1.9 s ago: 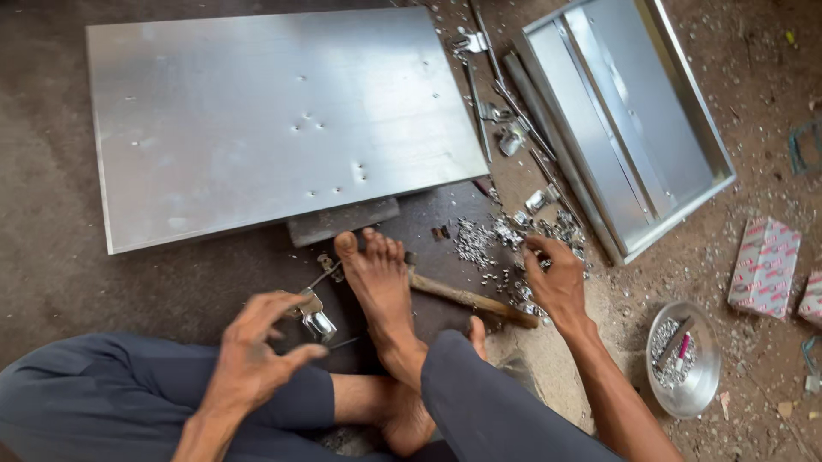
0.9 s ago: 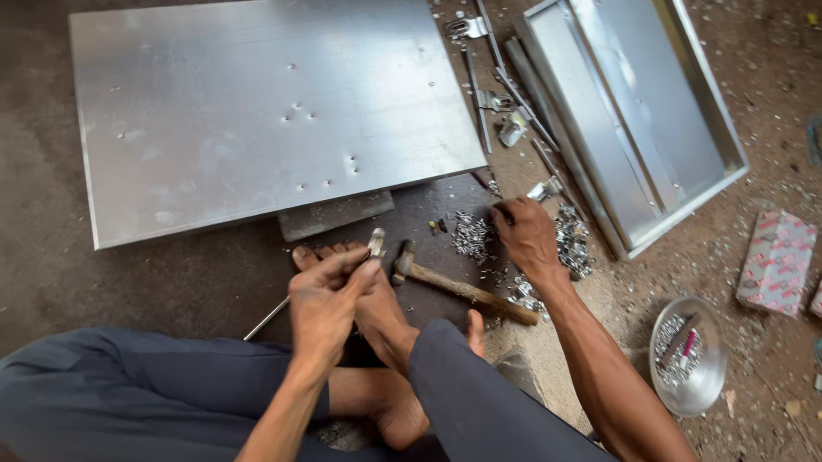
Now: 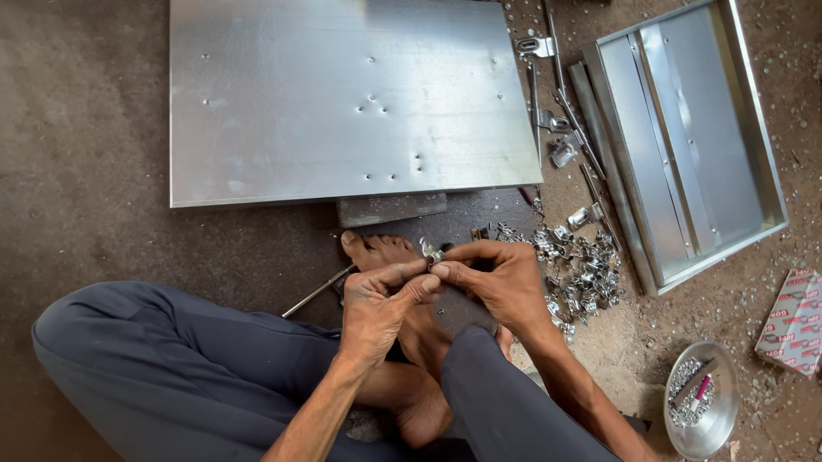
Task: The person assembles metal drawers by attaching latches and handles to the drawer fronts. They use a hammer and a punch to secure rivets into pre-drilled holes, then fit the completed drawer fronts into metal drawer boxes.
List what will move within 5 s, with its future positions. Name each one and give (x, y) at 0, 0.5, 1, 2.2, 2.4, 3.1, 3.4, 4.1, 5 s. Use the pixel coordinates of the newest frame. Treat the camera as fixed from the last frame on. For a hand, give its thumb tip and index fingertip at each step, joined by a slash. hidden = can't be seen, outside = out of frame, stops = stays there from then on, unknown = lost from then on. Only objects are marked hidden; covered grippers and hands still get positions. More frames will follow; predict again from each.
sheet metal drawer front panel: (349, 103) (349, 103) (349, 103) (468, 38) (363, 93) (338, 51) (329, 30) (325, 94) (332, 86)
wooden-handled hammer: (477, 289) (477, 289) (477, 289) (477, 289) (477, 289) (477, 289) (477, 289) (477, 289) (504, 287)
rectangular steel anvil block: (392, 208) (392, 208) (392, 208) hidden hidden hidden (375, 175) hidden (396, 187)
small metal latch clip: (430, 252) (420, 249) (398, 180) hidden hidden hidden hidden hidden hidden
left hand: (431, 277)/(432, 260) (407, 273)/(411, 257) (378, 175)/(380, 169) (418, 189)/(438, 190) (371, 163)/(386, 168) (335, 111)/(352, 113) (306, 72)/(331, 86) (365, 201)/(374, 199) (364, 199)/(349, 181)
right hand: (449, 267)/(448, 258) (437, 255)/(434, 240) (417, 184)/(420, 176) (476, 115)/(484, 125) (406, 152)/(408, 170) (405, 187)/(407, 151) (363, 212)/(401, 142) (469, 174)/(466, 182) (527, 333)/(529, 316)

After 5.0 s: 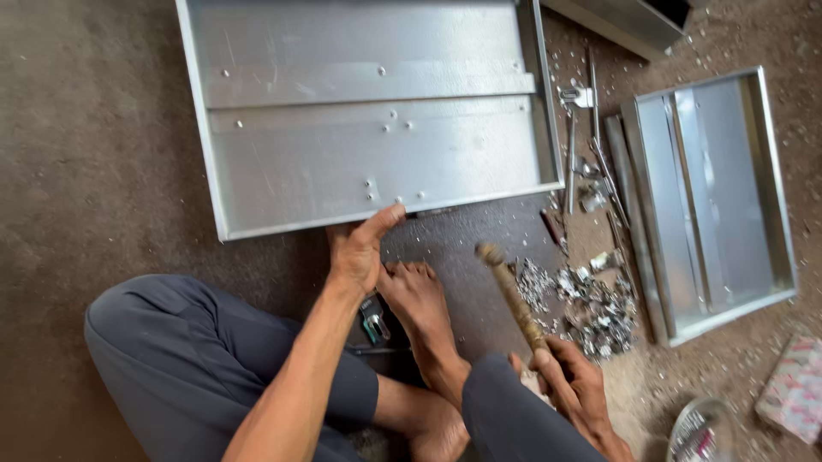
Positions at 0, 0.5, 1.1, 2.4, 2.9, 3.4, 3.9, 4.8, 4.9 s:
sheet metal drawer front panel: (375, 103) (381, 108) (385, 127) (440, 108) (443, 75) stops
wooden-handled hammer: (520, 312) (472, 236) (476, 261) hidden (515, 283) (534, 293) stops
left hand: (398, 215)/(384, 195) (399, 215)/(380, 186) (395, 224)/(379, 202) (413, 212)/(377, 178) (479, 245)/(475, 228) (505, 271)/(497, 262) (494, 260)/(494, 250) stops
right hand: (538, 360)/(540, 342) (493, 293)/(490, 296) (505, 312)/(504, 318) (493, 293)/(489, 300) (512, 329)/(523, 332) (546, 281)/(549, 275) (569, 257)/(573, 251) (545, 257)/(544, 248) (548, 254)/(546, 248)

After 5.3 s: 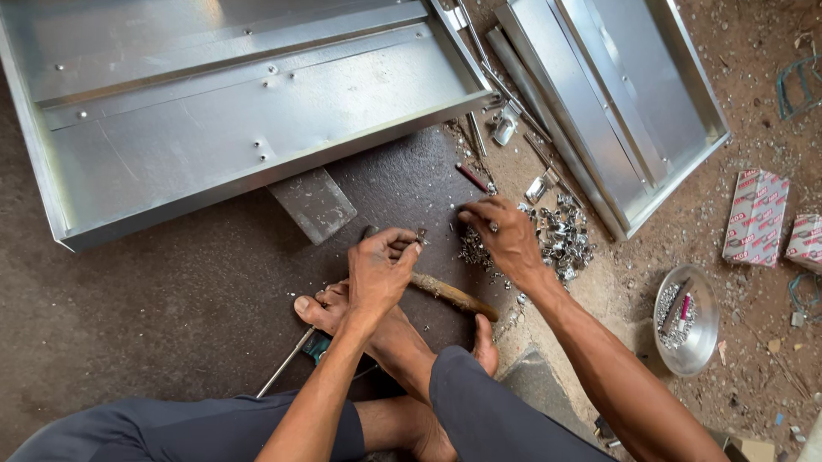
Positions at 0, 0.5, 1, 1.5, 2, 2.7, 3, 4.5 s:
sheet metal drawer front panel: (238, 90) (238, 90) (238, 90) (238, 90) (238, 90) (302, 66) outside (259, 142)
small metal latch bracket: (421, 236) (413, 231) (401, 218) (400, 242) (400, 250) (358, 194) outside hidden
left hand: (419, 246)/(416, 238) (410, 242)/(409, 231) (402, 238)/(403, 223) (393, 251)/(397, 238) (393, 256)/(397, 243) (263, 123)/(291, 62) outside (211, 235)/(233, 220)
right hand: (467, 219)/(467, 212) (483, 225)/(483, 220) (417, 234)/(419, 227) (421, 247)/(416, 236) (415, 253)/(412, 240) (378, 197)/(375, 175) (245, 23)/outside (300, 197)/(297, 191)

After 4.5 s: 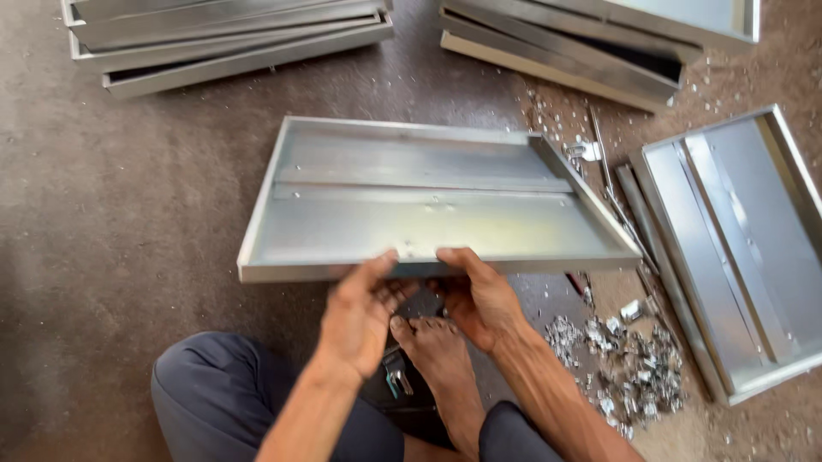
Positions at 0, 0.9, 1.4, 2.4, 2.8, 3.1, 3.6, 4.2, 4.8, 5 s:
sheet metal drawer front panel: (430, 203) (444, 201) (456, 202) (454, 200) (453, 203) (458, 202) (486, 178) (456, 192) (447, 181) (470, 152)
wooden-handled hammer: (527, 332) (527, 332) (511, 338) (497, 299) (571, 299) (548, 338) (540, 342) (530, 347) stops
rectangular steel anvil block: hidden hidden hidden hidden hidden hidden (448, 262) (434, 276) stops
left hand: (383, 257)/(394, 252) (454, 302)/(456, 290) (455, 304)/(443, 286) (450, 299)/(433, 276) (446, 299)/(432, 275) (444, 297)/(438, 277) (416, 197)/(423, 195) (418, 262)/(419, 268) (326, 197)/(324, 204) (375, 288)/(354, 217)
right hand: (442, 248)/(437, 243) (512, 282)/(534, 264) (533, 378)/(548, 357) (523, 351)/(533, 377) (539, 360)/(532, 357) (554, 387)/(550, 386) (414, 232)/(424, 218) (445, 281)/(447, 254) (428, 260)/(437, 246) (456, 204)/(469, 193)

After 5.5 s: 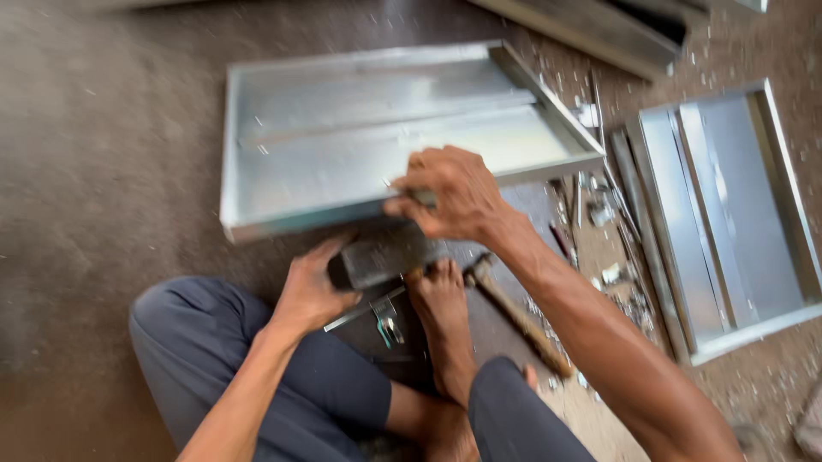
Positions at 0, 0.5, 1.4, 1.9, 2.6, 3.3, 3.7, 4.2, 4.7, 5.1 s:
sheet metal drawer front panel: (398, 135) (410, 140) (424, 147) (423, 145) (404, 148) (460, 126) (454, 131) (451, 131) (432, 159) (432, 159)
wooden-handled hammer: (516, 317) (516, 317) (485, 284) (690, 312) (515, 294) (554, 297) stops
small metal latch clip: hidden hidden hidden hidden hidden (310, 58) (375, 148) stops
small metal latch bracket: hidden hidden hidden hidden hidden (326, 77) (400, 170) stops
sliding bolt rod with hasp: (375, 312) (375, 312) (375, 312) (375, 312) (375, 312) (375, 312) (344, 320) (368, 319) (440, 333) (419, 246)
left hand: (351, 287)/(343, 237) (322, 188)/(311, 188) (348, 208)/(309, 189) (338, 210)/(304, 191) (322, 206)/(267, 182) (304, 101)/(334, 152) (400, 306)/(406, 282) (416, 305)/(424, 283) (424, 299)/(439, 278) (437, 249)/(450, 229)
right hand: (393, 210)/(397, 190) (429, 231)/(417, 216) (516, 338)/(513, 336) (529, 323)/(524, 330) (529, 328)/(533, 333) (492, 336)/(480, 271) (543, 263)/(514, 236) (519, 245)/(510, 244) (520, 289)/(512, 294) (580, 265)/(583, 267)

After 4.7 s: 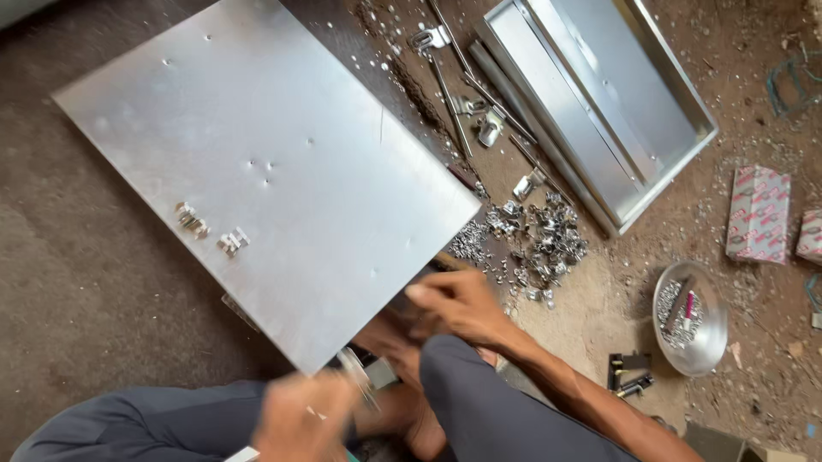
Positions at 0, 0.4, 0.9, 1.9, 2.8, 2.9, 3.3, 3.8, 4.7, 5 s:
sheet metal drawer front panel: (270, 173) (270, 173) (270, 173) (270, 173) (270, 173) (270, 173) (270, 173) (272, 232) (477, 2) (244, 216)
sliding bolt rod with hasp: (344, 379) (292, 292) (334, 225) (205, 236) (207, 236) (202, 235) (209, 238) (196, 248) (307, 288) (345, 301)
left hand: (325, 341)/(331, 314) (323, 279)/(328, 254) (395, 223)/(396, 213) (249, 224)/(248, 207) (255, 222)/(250, 207) (256, 222)/(250, 203) (262, 221)/(261, 205) (227, 240)/(216, 213) (309, 439)/(338, 195) (267, 336)/(286, 289)
right hand: (426, 282)/(424, 286) (489, 221)/(494, 220) (479, 244)/(474, 234) (424, 217)/(430, 214) (253, 192)/(251, 179) (252, 180)/(256, 168) (278, 214)/(283, 187) (269, 221)/(275, 193) (546, 159)/(481, 155) (359, 212)/(316, 203)

